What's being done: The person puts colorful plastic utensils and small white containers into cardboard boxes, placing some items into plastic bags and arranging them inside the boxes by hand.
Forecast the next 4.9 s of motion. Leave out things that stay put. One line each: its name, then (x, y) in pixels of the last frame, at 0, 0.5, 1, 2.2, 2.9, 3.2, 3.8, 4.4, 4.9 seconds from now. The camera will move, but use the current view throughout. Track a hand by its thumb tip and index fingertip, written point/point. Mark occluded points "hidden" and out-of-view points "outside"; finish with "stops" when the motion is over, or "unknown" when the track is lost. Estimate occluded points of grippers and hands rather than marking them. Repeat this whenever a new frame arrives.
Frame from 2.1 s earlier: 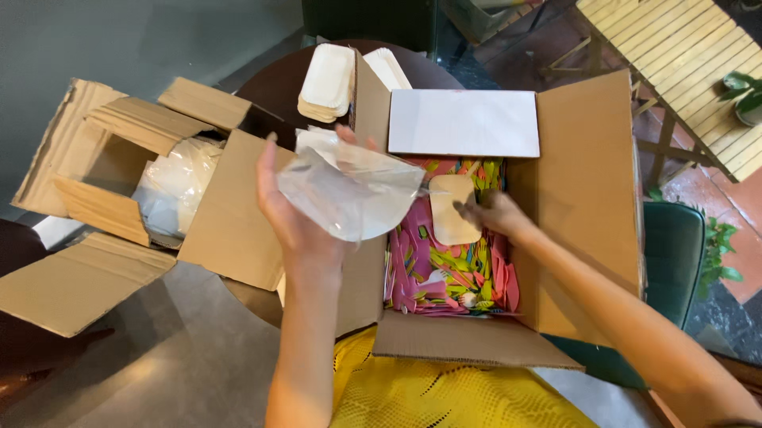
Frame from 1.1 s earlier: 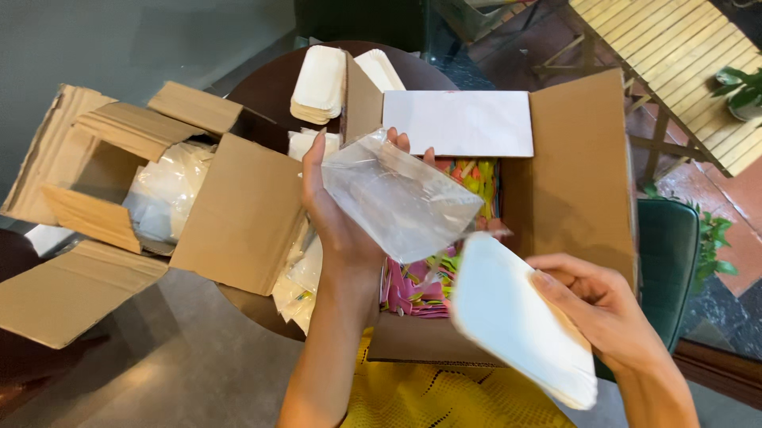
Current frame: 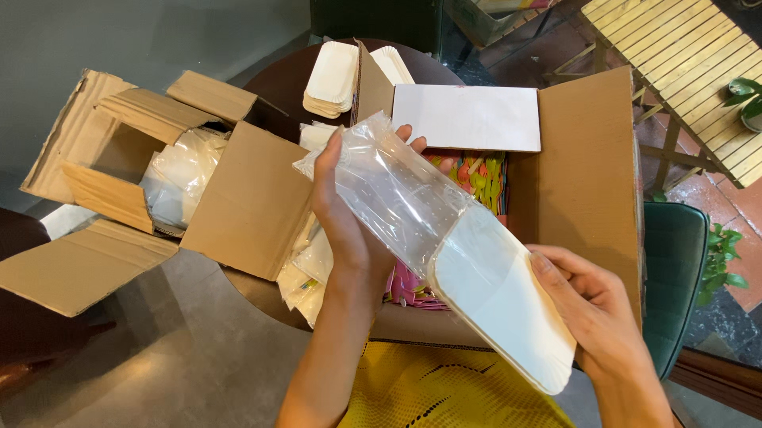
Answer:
clear plastic bag with white napkin: (401, 200) (439, 190) (474, 243) (487, 263) (478, 277) (485, 286) (507, 221) (381, 243) (386, 237)
small stack of white paper plates: (502, 300) (483, 269) (486, 277) (484, 266) (478, 281) (485, 290) (505, 221) (381, 237) (386, 231)
left hand: (336, 136)/(391, 122) (419, 165)/(481, 154) (459, 198)/(509, 205) (423, 280)/(424, 235) (479, 261)/(473, 261) (469, 240)/(472, 216) (403, 213)/(434, 221) (337, 213)/(383, 196) (341, 191)/(408, 188)
right hand: (535, 263)/(516, 254) (528, 259)/(513, 252) (516, 266)/(533, 237) (539, 297)/(518, 265) (566, 228)/(540, 204) (503, 244)/(499, 222) (545, 237)/(539, 235) (529, 263)/(508, 261) (493, 239)/(487, 241)

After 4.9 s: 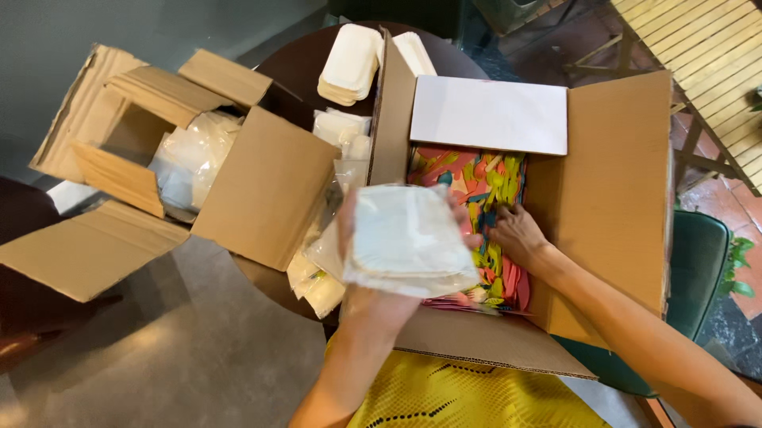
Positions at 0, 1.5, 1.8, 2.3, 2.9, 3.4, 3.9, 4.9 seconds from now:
clear plastic bag with white napkin: (408, 241) (475, 260) (471, 269) (457, 276) (455, 263) (448, 267) (449, 275) (449, 262)
small stack of white paper plates: (408, 235) (473, 263) (469, 273) (455, 279) (453, 267) (448, 273) (447, 280) (447, 266)
pink plastic cake knife: hidden (466, 248) (462, 259) (449, 266) (447, 255) (444, 260) (444, 268) (446, 253)
blue plastic spork: hidden hidden hidden hidden (540, 325) (420, 248) (420, 254) (421, 238)
left hand: (365, 193)/(433, 192) (428, 213)/(469, 221) (422, 221)/(476, 236) (409, 230)/(460, 248) (412, 222)/(460, 229) (412, 223)/(459, 237) (415, 226)/(459, 240) (412, 221)/(455, 223)
right hand: (507, 240)/(500, 241) (601, 289)/(591, 275) (519, 238)/(520, 237) (485, 201)/(475, 194) (585, 356)/(577, 343) (524, 206)/(518, 204) (448, 189)/(456, 191) (574, 288)/(561, 288)

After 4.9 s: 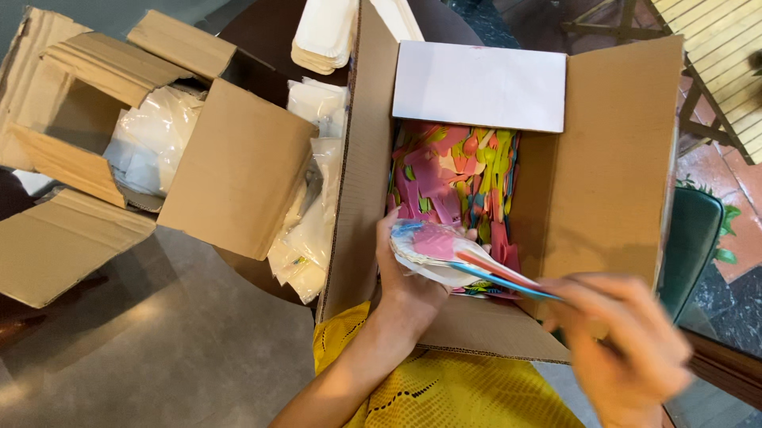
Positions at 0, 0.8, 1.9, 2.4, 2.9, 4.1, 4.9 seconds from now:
clear plastic bag with white napkin: (437, 253) (441, 257) (433, 265) (435, 265) (433, 263) (433, 261) (444, 267)
small stack of white paper plates: (435, 258) (436, 262) (432, 271) (435, 271) (432, 269) (430, 266) (439, 273)
pink plastic cake knife: (433, 244) (432, 250) (429, 258) (429, 257) (428, 256) (430, 254) (436, 261)
blue plastic spork: (406, 228) (402, 238) (399, 246) (399, 246) (399, 245) (396, 245) (405, 246)
bunch of blue, orange and white sporks: (506, 278) (468, 267) (420, 247) (420, 247) (417, 245) (418, 243) (425, 247)
bunch of lime green sporks: hidden hidden hidden hidden hidden (506, 319) (492, 307)
left hand: (397, 210)/(444, 210) (395, 215)/(440, 214) (390, 221)/(435, 228) (392, 216)/(441, 231) (388, 211)/(438, 226) (387, 224)/(442, 219) (397, 224)/(453, 229)
right hand: (571, 288)/(557, 288) (537, 314)/(501, 290) (483, 208)/(481, 204) (486, 202)/(462, 194) (484, 231)/(487, 235) (550, 346)/(542, 337) (535, 343)/(515, 324)

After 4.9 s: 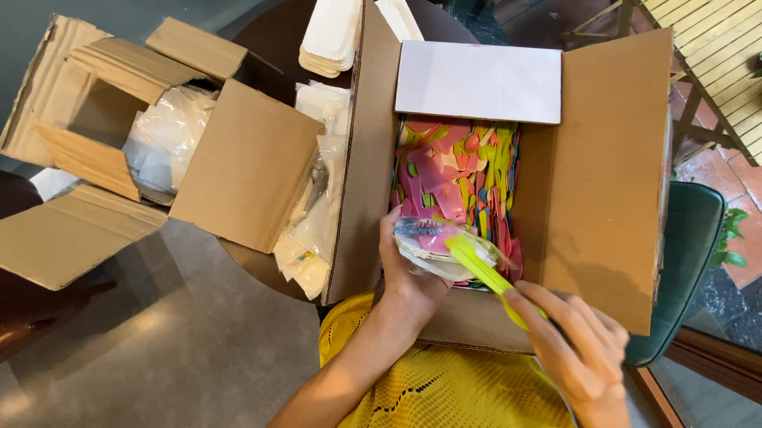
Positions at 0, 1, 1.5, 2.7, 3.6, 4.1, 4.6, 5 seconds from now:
bunch of lime green sporks: (491, 277) (477, 272) (474, 262) hidden hidden hidden hidden hidden
lime green plastic spork: hidden hidden hidden hidden hidden (541, 196) (500, 281) (476, 267)
lime green plastic spork: hidden hidden hidden hidden hidden hidden (527, 314) (462, 297)
left hand: (399, 207)/(454, 212) (397, 207)/(443, 207) (401, 208)/(454, 219) (395, 213)/(430, 204) (394, 206)/(430, 208) (393, 205)/(427, 201) (398, 209)/(431, 201) (404, 208)/(441, 217)
right hand: (532, 310)/(512, 292) (508, 290)/(506, 283) (497, 276)/(499, 268) (538, 215)/(534, 217) (467, 241)/(468, 236) (531, 228)/(522, 225) (551, 300)/(525, 276) (505, 304)/(486, 273)

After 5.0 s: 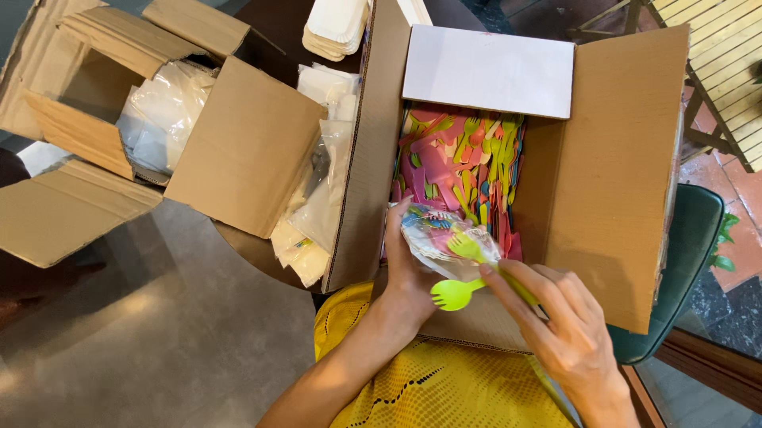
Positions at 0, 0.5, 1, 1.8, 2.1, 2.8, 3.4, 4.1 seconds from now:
clear plastic bag with white napkin: (448, 241) (446, 246) (450, 248) (452, 246) (453, 247) (450, 244) (440, 228) (439, 207)
small stack of white paper plates: (442, 251) (440, 253) (444, 255) (446, 254) (449, 253) (444, 252) (438, 234) (438, 213)
pink plastic cake knife: (442, 240) (441, 242) (445, 246) hidden hidden hidden (440, 225) (439, 205)
bunch of blue, orange and white sporks: (437, 221) (431, 223) (432, 226) (443, 227) (447, 227) (449, 224) (436, 208) (432, 190)
lime green plastic spork: (482, 260) (463, 251) (469, 252) (446, 243) (437, 240) (421, 232) hidden hidden
lime green plastic spork: (467, 290) (491, 314) (501, 300) (471, 253) (469, 265) (436, 236) hidden hidden
left hand: (409, 198)/(446, 208) (407, 201)/(444, 203) (410, 202)/(444, 202) (413, 201)/(445, 207) (412, 201)/(455, 208) (415, 202)/(450, 209) (401, 187)/(447, 192) (396, 164)/(441, 175)
right hand: (511, 298)/(493, 267) (534, 315)/(513, 296) (555, 325)/(529, 305) (497, 278)/(499, 262) (510, 278)/(501, 269) (473, 250)/(476, 252) (511, 232)/(511, 224) (466, 267)/(472, 255)

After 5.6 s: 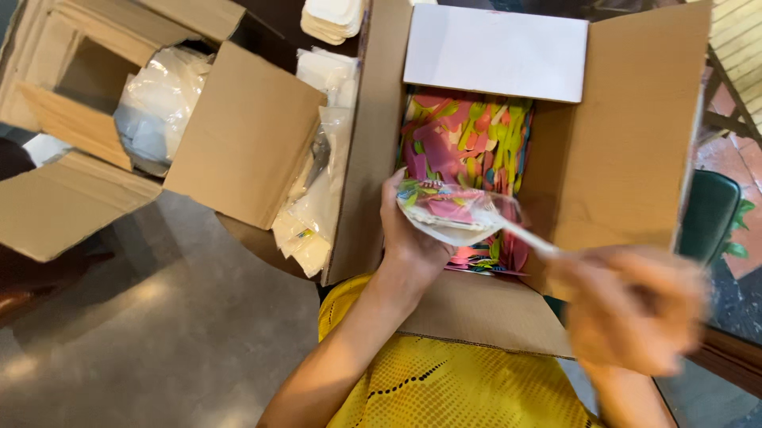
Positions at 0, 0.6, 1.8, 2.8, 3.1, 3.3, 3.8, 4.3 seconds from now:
clear plastic bag with white napkin: (450, 213) (449, 221) (461, 216) (491, 236) (486, 247) (487, 258) (480, 273) (477, 272)
small stack of white paper plates: (446, 221) (444, 231) (458, 227) (484, 240) hidden hidden hidden hidden
pink plastic cake knife: (450, 209) (458, 216) (463, 223) (491, 236) hidden hidden hidden hidden
blue plastic spork: hidden (411, 211) (416, 193) hidden hidden hidden hidden hidden
bunch of blue, orange and white sporks: (433, 189) (437, 195) (456, 194) (502, 226) hidden hidden hidden hidden
white plastic spork: (522, 234) (444, 229) (454, 220) hidden hidden hidden hidden hidden
left hand: (404, 171)/(445, 171) (409, 174)/(458, 186) (414, 168)/(477, 172) (492, 262)/(512, 212) (500, 260)/(483, 236) (497, 268)/(493, 243) (498, 280)/(505, 226) (498, 276)/(498, 240)
right hand: (580, 252)/(561, 255) (487, 252)/(463, 233) (535, 233)/(564, 216) (539, 236)/(535, 204) (529, 239)/(536, 178) (555, 243)/(557, 182) (493, 249)/(494, 220) (493, 244)/(474, 224)

